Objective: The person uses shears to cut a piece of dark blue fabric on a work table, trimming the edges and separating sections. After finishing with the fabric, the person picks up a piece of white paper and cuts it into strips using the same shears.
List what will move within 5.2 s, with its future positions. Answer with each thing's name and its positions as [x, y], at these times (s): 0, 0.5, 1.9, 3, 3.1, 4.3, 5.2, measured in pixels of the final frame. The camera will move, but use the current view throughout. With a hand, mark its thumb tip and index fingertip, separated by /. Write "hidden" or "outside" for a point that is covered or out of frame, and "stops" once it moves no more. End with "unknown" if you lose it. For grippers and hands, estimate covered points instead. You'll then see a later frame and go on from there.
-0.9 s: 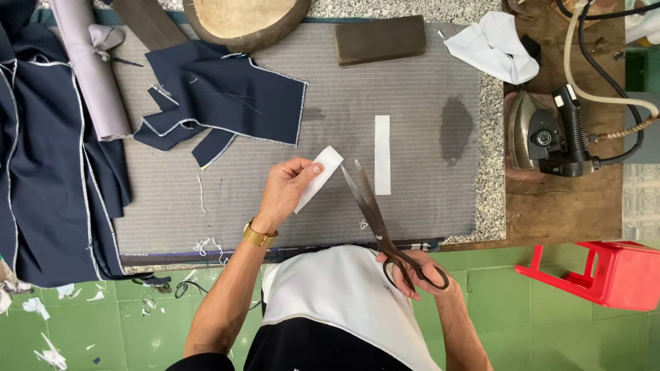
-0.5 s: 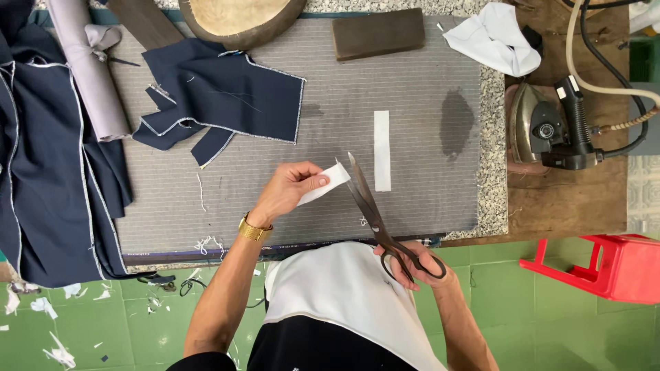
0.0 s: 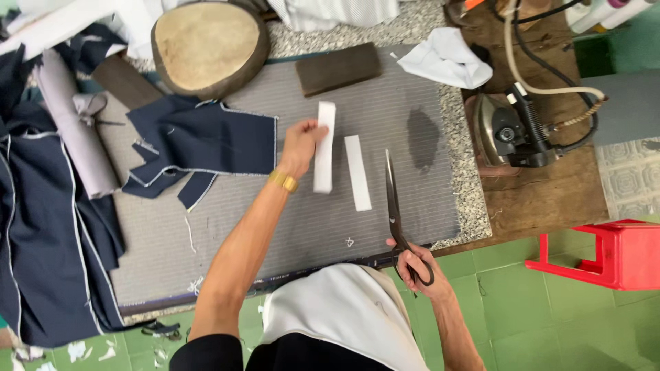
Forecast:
large dark metal shears: [397, 227] [417, 233] [356, 246] [407, 138] [409, 123] stops
white strip: [325, 147] [328, 77] stops
white strip: [358, 172] [360, 174] [292, 208] [345, 96] stops
navy fabric panel with white stitched edge: [211, 139] [211, 139] [211, 139] [211, 139] [211, 139] [209, 131] [169, 32]
left hand: [329, 129]/[326, 129] [357, 152]/[343, 132] [309, 190]/[308, 192] [318, 88]/[309, 92] [331, 135]/[332, 134] [237, 149]/[232, 153] [225, 160]/[197, 140]
right hand: [407, 252]/[391, 253] [421, 256]/[403, 251] [385, 267]/[370, 280] [399, 164]/[410, 158] [402, 153]/[417, 144] [370, 203]/[370, 193] [374, 199]/[372, 192]

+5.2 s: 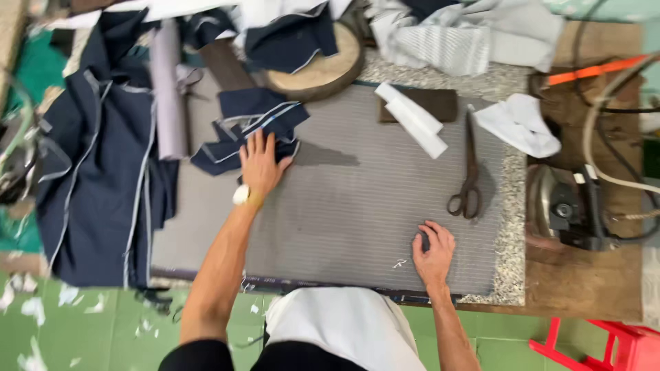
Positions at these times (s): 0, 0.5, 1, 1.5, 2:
white strip: [410, 108] [410, 108] [410, 108] [419, 86] [343, 20]
white strip: [418, 130] [418, 130] [418, 130] [392, 83] outside
left hand: [290, 159]/[272, 135] [274, 149]/[260, 120] [404, 119]/[418, 94] [396, 83]/[388, 74] [326, 12]/[322, 25]

